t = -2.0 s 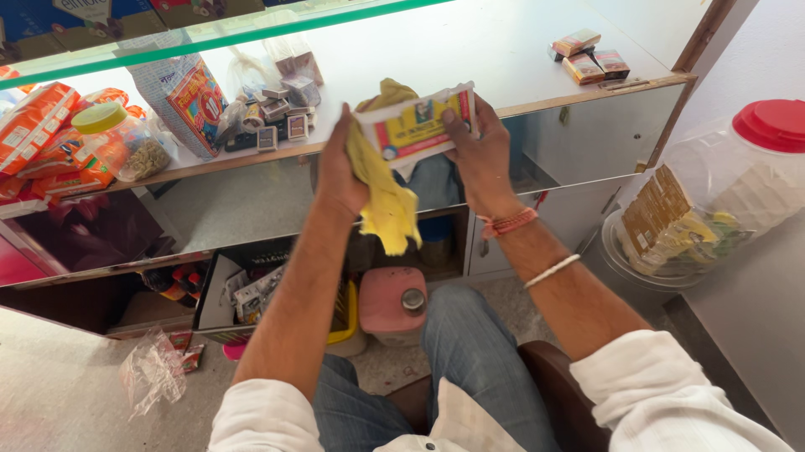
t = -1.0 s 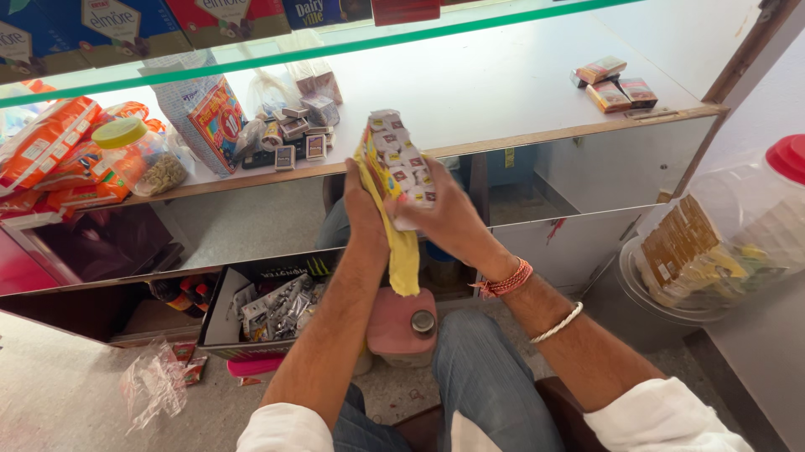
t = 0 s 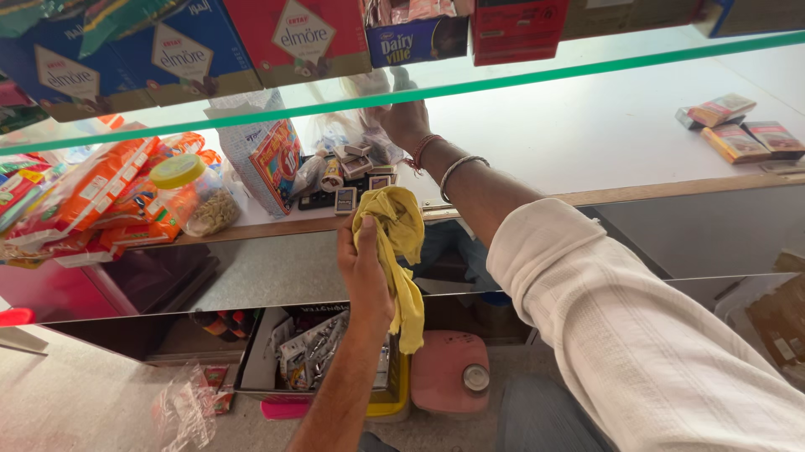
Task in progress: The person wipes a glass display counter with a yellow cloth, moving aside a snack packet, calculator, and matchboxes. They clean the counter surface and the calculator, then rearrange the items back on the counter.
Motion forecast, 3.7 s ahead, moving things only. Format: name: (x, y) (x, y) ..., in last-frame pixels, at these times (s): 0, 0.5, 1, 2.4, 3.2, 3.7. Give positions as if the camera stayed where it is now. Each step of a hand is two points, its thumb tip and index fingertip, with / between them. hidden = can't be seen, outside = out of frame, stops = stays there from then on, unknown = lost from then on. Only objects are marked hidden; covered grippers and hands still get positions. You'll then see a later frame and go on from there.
yellow cloth: (395, 251) (414, 233) (535, 209) (454, 200) (480, 205) (486, 212)
orange cigarette pack: (721, 109) (721, 109) (721, 109) (621, 110) (501, 138) (493, 150)
left hand: (365, 221)/(369, 210) (387, 200)/(386, 191) (556, 157)/(537, 131) (456, 162)/(455, 134) (451, 120)/(477, 125) (460, 123)/(479, 126)
right hand: (364, 99)/(387, 61) (406, 132)/(423, 95) (627, 136)/(661, 95) (591, 130)/(618, 94) (481, 172)/(494, 119) (482, 178)/(489, 130)

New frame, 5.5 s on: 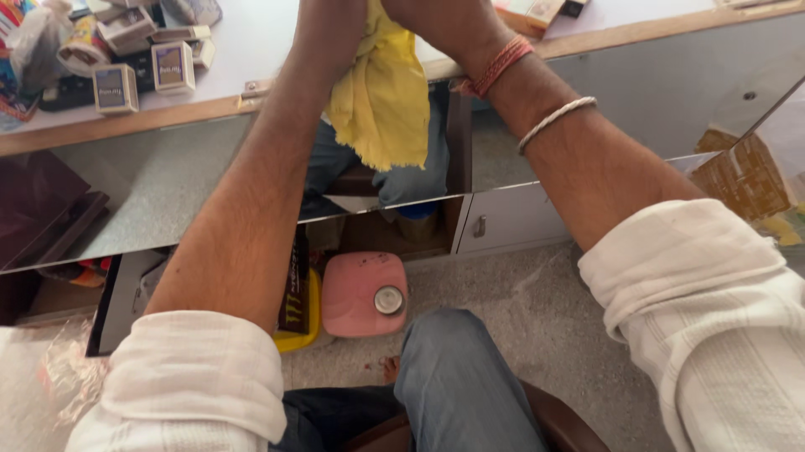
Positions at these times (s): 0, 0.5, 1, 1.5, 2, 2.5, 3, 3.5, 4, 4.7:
yellow cloth: hidden (378, 77) (386, 88) (394, 93) (404, 107) (393, 72) (387, 78) (385, 60) (381, 73) (381, 56)
orange cigarette pack: hidden outside outside outside (254, 17) stops

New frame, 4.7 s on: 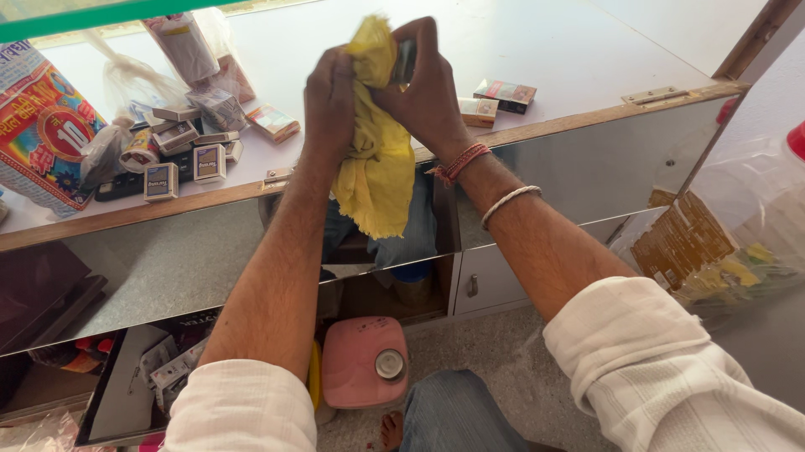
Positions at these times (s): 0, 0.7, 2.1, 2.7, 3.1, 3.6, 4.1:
yellow cloth: (374, 144) (374, 149) (375, 161) (373, 159) (368, 156) (368, 148) (368, 148)
grey cigarette pack: (402, 60) (386, 45) (376, 51) (356, 44) (261, 63) hidden hidden
left hand: (341, 53)/(357, 54) (354, 59)/(371, 67) (361, 64)/(358, 51) (346, 52)/(343, 62) (271, 65)/(252, 64) (282, 121)/(267, 99) (288, 115)/(285, 97)
right hand: (366, 79)/(399, 39) (369, 79)/(398, 23) (376, 61)/(388, 49) (351, 82)/outside (369, 103)/(369, 46) (370, 71)/(376, 51) (473, 97)/(492, 71)

